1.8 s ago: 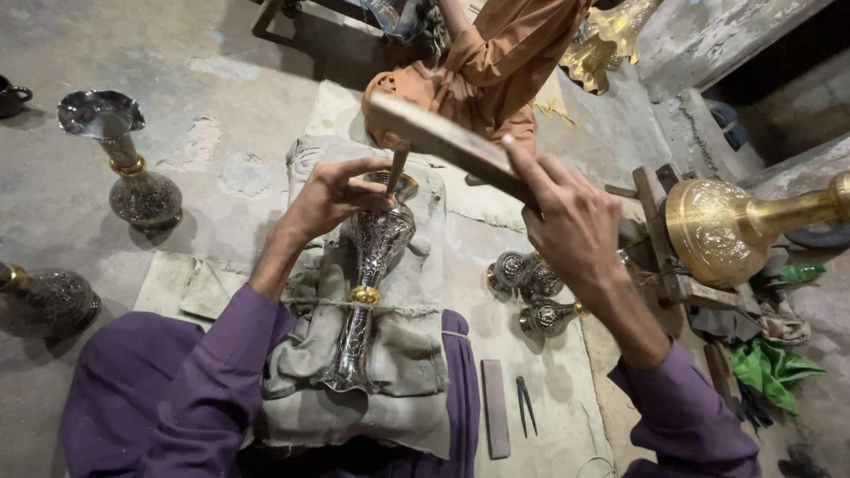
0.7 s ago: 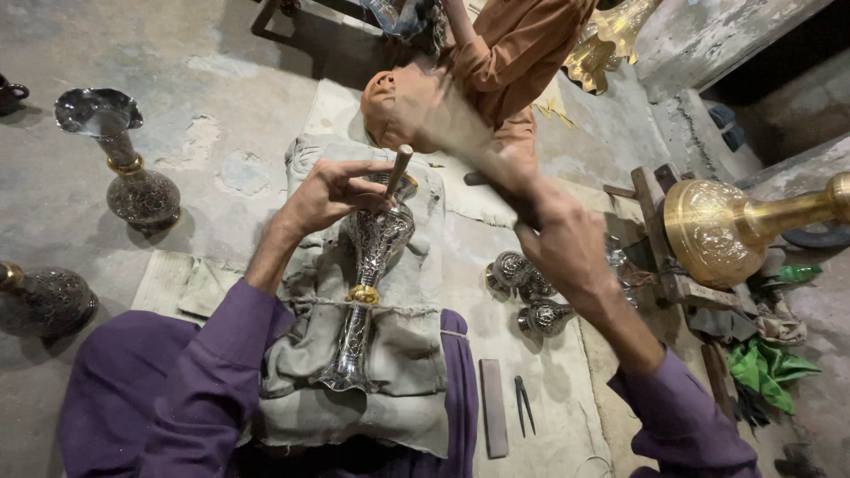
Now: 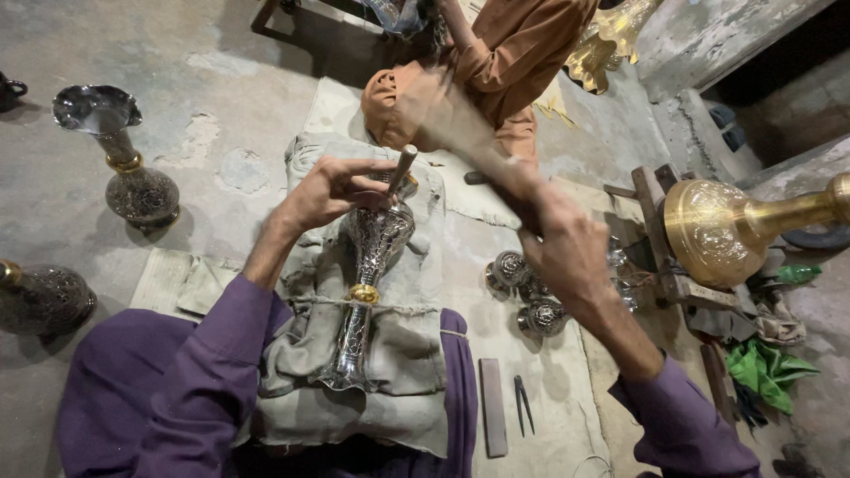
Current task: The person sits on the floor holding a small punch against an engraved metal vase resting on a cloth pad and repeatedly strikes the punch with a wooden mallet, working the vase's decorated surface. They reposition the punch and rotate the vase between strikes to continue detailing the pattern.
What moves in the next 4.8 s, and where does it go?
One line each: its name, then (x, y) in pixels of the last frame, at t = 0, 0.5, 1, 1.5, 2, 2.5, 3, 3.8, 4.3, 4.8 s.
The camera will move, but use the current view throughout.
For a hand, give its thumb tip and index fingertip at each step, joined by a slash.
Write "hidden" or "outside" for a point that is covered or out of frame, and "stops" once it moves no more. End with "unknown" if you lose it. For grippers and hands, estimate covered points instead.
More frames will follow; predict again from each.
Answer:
flat wooden mallet: (489, 162) (486, 178) (486, 168) (497, 228) (507, 121) (479, 137) (475, 121) (492, 151) (499, 158) (490, 151)
left hand: (384, 200)/(413, 157) (388, 198)/(416, 155) (389, 202)/(421, 163) (393, 200)/(395, 153) (395, 204)/(401, 157) (395, 201)/(397, 154) (393, 197)/(395, 155) (394, 194)/(394, 150) (395, 196)/(391, 149) (387, 196)/(383, 153)
right hand: (528, 222)/(526, 165) (533, 232)/(518, 164) (539, 204)/(525, 155) (530, 257)/(501, 204) (533, 189)/(533, 123) (525, 189)/(503, 115) (522, 168)/(510, 106) (530, 194)/(505, 141) (541, 194)/(517, 141) (534, 180)/(506, 130)

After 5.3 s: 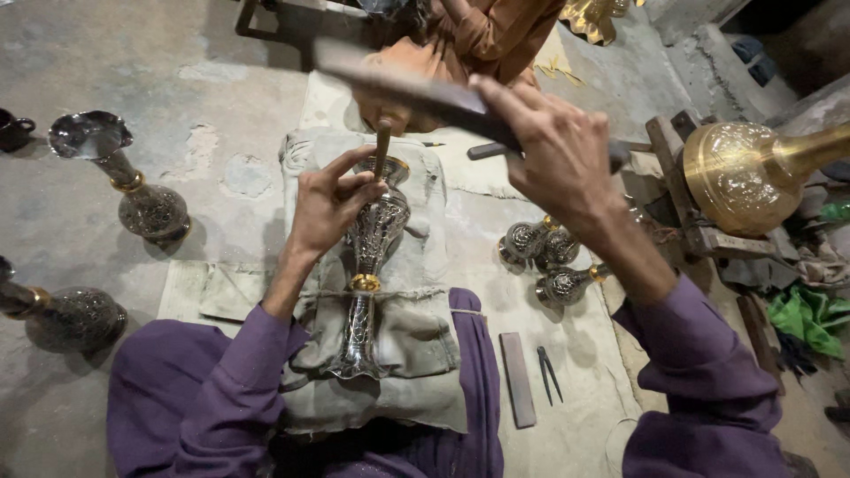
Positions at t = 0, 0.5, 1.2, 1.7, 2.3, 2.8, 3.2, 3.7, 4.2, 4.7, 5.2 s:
flat wooden mallet: (465, 109) (471, 182) (456, 122) (467, 113) (460, 139) (467, 145) (485, 117) (451, 103) (491, 166) (487, 363) hidden
small engraving punch: (381, 151) (372, 159) (358, 160) (359, 158) (358, 158) (363, 162) (366, 158) (349, 162) (205, 227) (102, 398) (149, 363)
left hand: (384, 187)/(377, 146) (383, 190)/(369, 152) (372, 189)/(353, 152) (372, 189)/(359, 151) (369, 191)/(355, 154) (373, 193)/(361, 154) (373, 191)/(365, 149) (367, 190)/(349, 149) (234, 229)/(197, 199) (145, 362)/(84, 359) (184, 351)/(140, 348)
right hand: (510, 136)/(487, 85) (510, 214)/(481, 165) (509, 132)/(465, 89) (508, 144)/(498, 82) (504, 160)/(480, 119) (505, 162)/(476, 113) (506, 159)/(505, 84) (506, 139)/(493, 70) (519, 218)/(522, 182) (478, 388)/(498, 367) (499, 267)/(482, 263)

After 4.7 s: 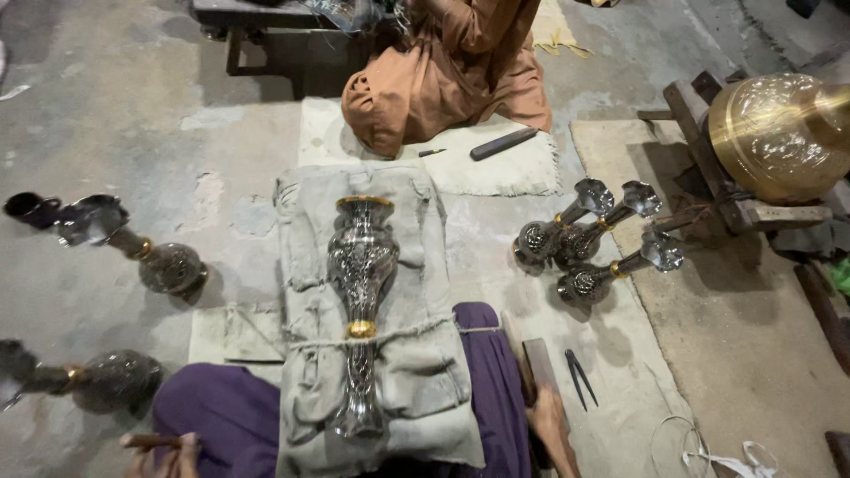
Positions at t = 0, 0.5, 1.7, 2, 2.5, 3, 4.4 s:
flat wooden mallet: (519, 365) hidden hidden hidden (534, 391) (534, 348) (486, 187)
small engraving punch: (157, 441) (194, 403) (319, 314) (329, 311) (361, 257) (386, 260) (383, 256)
left hand: (190, 402)/(136, 407) (223, 388)/(184, 390) (353, 335)/(328, 309) (356, 331)/(325, 297) (364, 287)/(357, 238) (380, 290)/(387, 252) (380, 286)/(380, 246)
right hand: (513, 391)/(532, 368) (517, 270)/(501, 265) (397, 415)/(356, 398) (386, 425)/(357, 404) (527, 378)/(531, 353) (530, 345)/(532, 350) (498, 239)/(491, 185)

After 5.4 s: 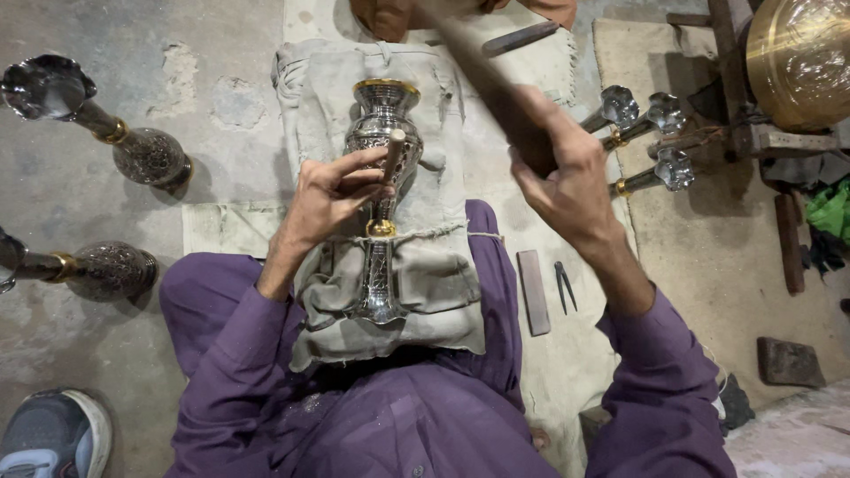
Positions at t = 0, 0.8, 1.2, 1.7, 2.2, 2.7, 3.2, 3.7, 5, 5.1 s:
flat wooden mallet: (505, 104) (478, 130) (472, 110) (478, 160) (554, 163) (488, 173) (495, 156) (511, 156) (486, 177) (507, 167)
small engraving punch: (392, 161) (391, 166) (391, 168) (387, 170) (409, 171) (409, 166) (416, 162) (418, 166) stops
left hand: (383, 191)/(388, 150) (381, 194)/(387, 151) (378, 195)/(386, 153) (378, 196)/(389, 153) (386, 199)/(411, 158) stops
right hand: (523, 151)/(512, 97) (506, 159)/(499, 102) (507, 157)/(492, 102) (496, 206)/(493, 170) (492, 218)/(502, 220) (498, 215)/(509, 184) (513, 196)/(523, 163) (511, 207)/(520, 179) (508, 206)/(506, 177) (499, 203)/(503, 172)

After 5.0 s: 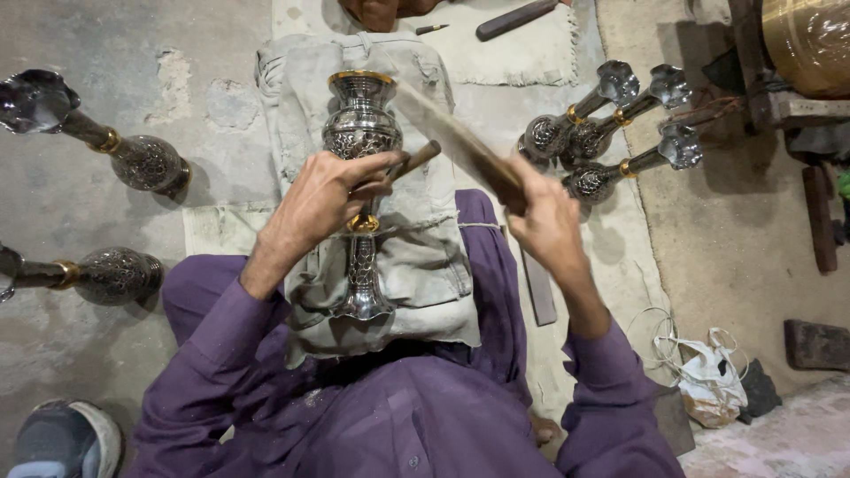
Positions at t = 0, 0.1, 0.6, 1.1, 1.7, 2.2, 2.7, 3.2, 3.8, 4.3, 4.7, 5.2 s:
flat wooden mallet: (483, 166) (504, 155) (546, 236) (500, 119) (499, 63) (468, 68) (467, 62) (469, 59) (372, 52) (389, 45) (479, 63) (513, 66)
small engraving punch: (413, 162) (412, 164) (337, 136) (340, 138) (356, 145) (352, 147) stops
left hand: (388, 191)/(405, 151) (388, 192)/(404, 151) (348, 160)/(330, 118) (365, 156)/(339, 126) (384, 155)/(349, 131) (377, 155)/(346, 131) (375, 158)/(343, 130) (376, 158)/(344, 133) (373, 156)/(341, 127) (375, 156)/(340, 127) (374, 155)/(341, 122) (373, 151)/(333, 119)
right hand: (508, 195)/(504, 165) (497, 192)/(500, 160) (443, 272)/(454, 254) (519, 164)/(528, 106) (519, 73)/(470, 34) (438, 58)/(384, 37) (437, 49)/(383, 30) (447, 52)/(389, 30) (446, 31)/(381, 4) (465, 36)/outside (487, 55)/(426, 21) (526, 61)/(465, 27)

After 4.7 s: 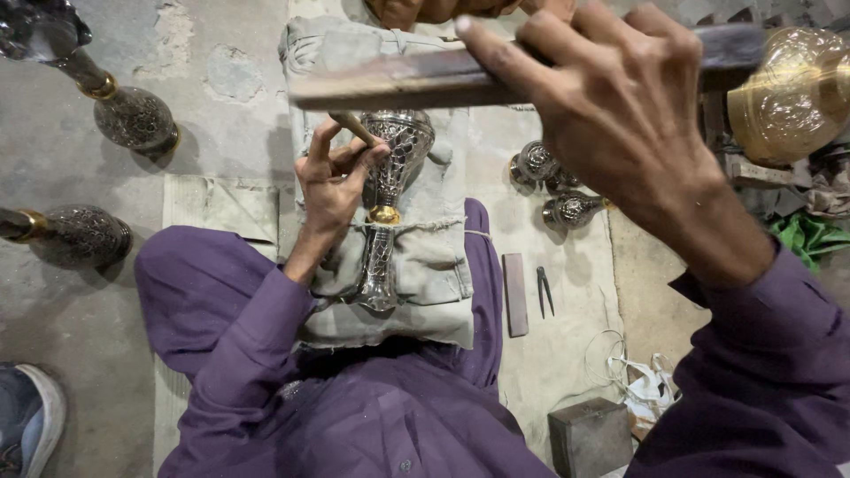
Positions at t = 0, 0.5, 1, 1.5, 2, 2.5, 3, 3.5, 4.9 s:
flat wooden mallet: (521, 77) (545, 86) (503, 26) (526, 54) (545, 90) (445, 58) (486, 62) (534, 79) (499, 103)
left hand: (379, 149)/(354, 111) (382, 144)/(350, 106) (376, 146)/(351, 109) (377, 136)/(355, 104) (386, 142)/(370, 97) (381, 139)/(353, 95) (383, 144)/(358, 100) (382, 148)/(363, 105) (384, 145)/(372, 101)
right hand: (526, 71)/(482, 28) (555, 85)/(509, 42) (535, 50)/(506, 3) (521, 37)/(480, 7) (561, 84)/(503, 51) (506, 59)/(452, 12) (522, 60)/(477, 8) (531, 57)/(494, 23) (550, 96)/(535, 60)

